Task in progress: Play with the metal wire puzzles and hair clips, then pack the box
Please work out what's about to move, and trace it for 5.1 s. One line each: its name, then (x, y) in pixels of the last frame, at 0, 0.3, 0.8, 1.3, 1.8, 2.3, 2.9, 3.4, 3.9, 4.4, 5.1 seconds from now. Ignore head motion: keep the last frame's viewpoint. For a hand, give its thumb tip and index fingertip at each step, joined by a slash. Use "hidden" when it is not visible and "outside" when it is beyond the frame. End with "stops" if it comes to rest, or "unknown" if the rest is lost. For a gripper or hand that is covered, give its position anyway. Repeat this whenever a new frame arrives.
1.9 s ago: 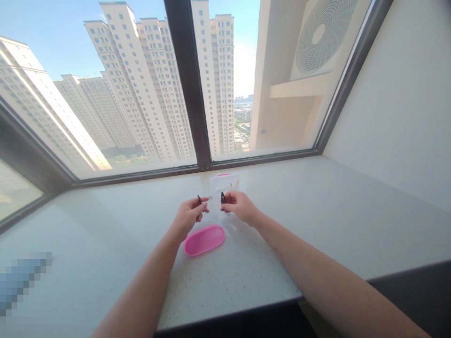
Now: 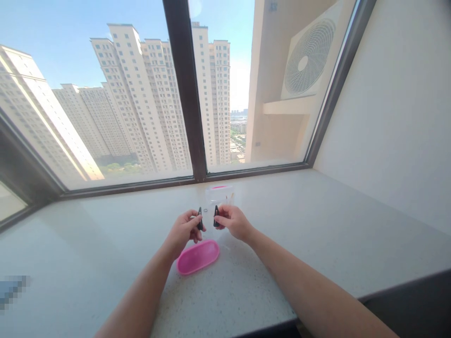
left hand: (204, 215)/(201, 219) (205, 217)/(202, 219) (206, 218)/(204, 219) (207, 220)/(205, 220) (209, 221)/(206, 221) (210, 226)/(206, 212) (208, 232)/(206, 209) (209, 234)/(208, 209) stops
right hand: (214, 219)/(215, 218) (212, 226)/(211, 223) (214, 222)/(211, 224) (214, 224)/(212, 223) (213, 231)/(210, 219) (215, 231)/(208, 213) stops

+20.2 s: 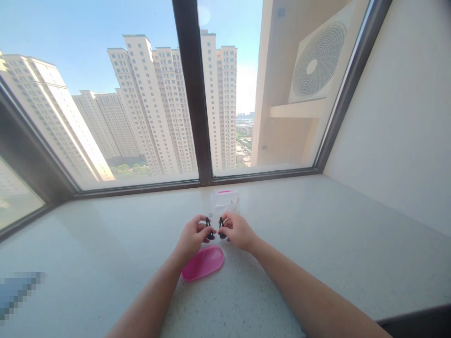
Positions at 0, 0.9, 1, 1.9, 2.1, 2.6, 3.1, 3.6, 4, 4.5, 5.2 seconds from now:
left hand: (214, 227)/(210, 223) (216, 230)/(213, 230) (217, 230)/(213, 229) (214, 230)/(212, 229) (215, 231)/(213, 230) (214, 231)/(213, 231) (216, 231)/(214, 231) (212, 230)/(211, 229) (213, 228)/(211, 227) stops
right hand: (221, 231)/(220, 226) (220, 234)/(215, 231) (220, 234)/(215, 230) (221, 232)/(217, 230) (221, 233)/(216, 232) (221, 234)/(218, 235) (220, 232)/(215, 233) (220, 230)/(218, 231) (219, 228)/(216, 228) (219, 230)/(218, 230) (217, 232)/(215, 231)

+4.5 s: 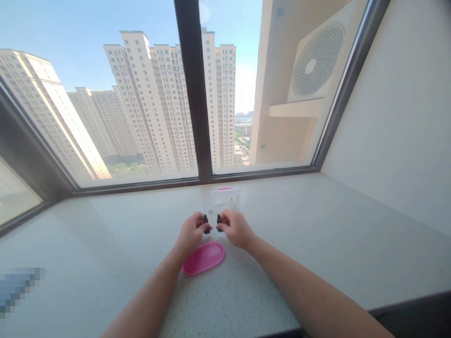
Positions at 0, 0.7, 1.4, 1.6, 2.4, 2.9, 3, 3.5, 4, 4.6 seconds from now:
black snap hair clip: (206, 223) (205, 224) (205, 221) (205, 219) (208, 216) (206, 214) (207, 215) (209, 218) stops
left hand: (210, 225)/(209, 224) (209, 224)/(208, 223) (209, 216)/(207, 216) (209, 215)/(206, 215) (211, 225)/(209, 206) (210, 222)/(207, 203) (210, 224)/(208, 205) (213, 229)/(209, 207) stops
right hand: (219, 227)/(219, 226) (217, 228)/(215, 227) (215, 223)/(214, 220) (214, 226)/(214, 216) (217, 229)/(213, 208) (218, 228)/(215, 205) (218, 228)/(215, 207) (221, 230)/(215, 207) (217, 231)/(215, 207) (217, 240)/(211, 213)

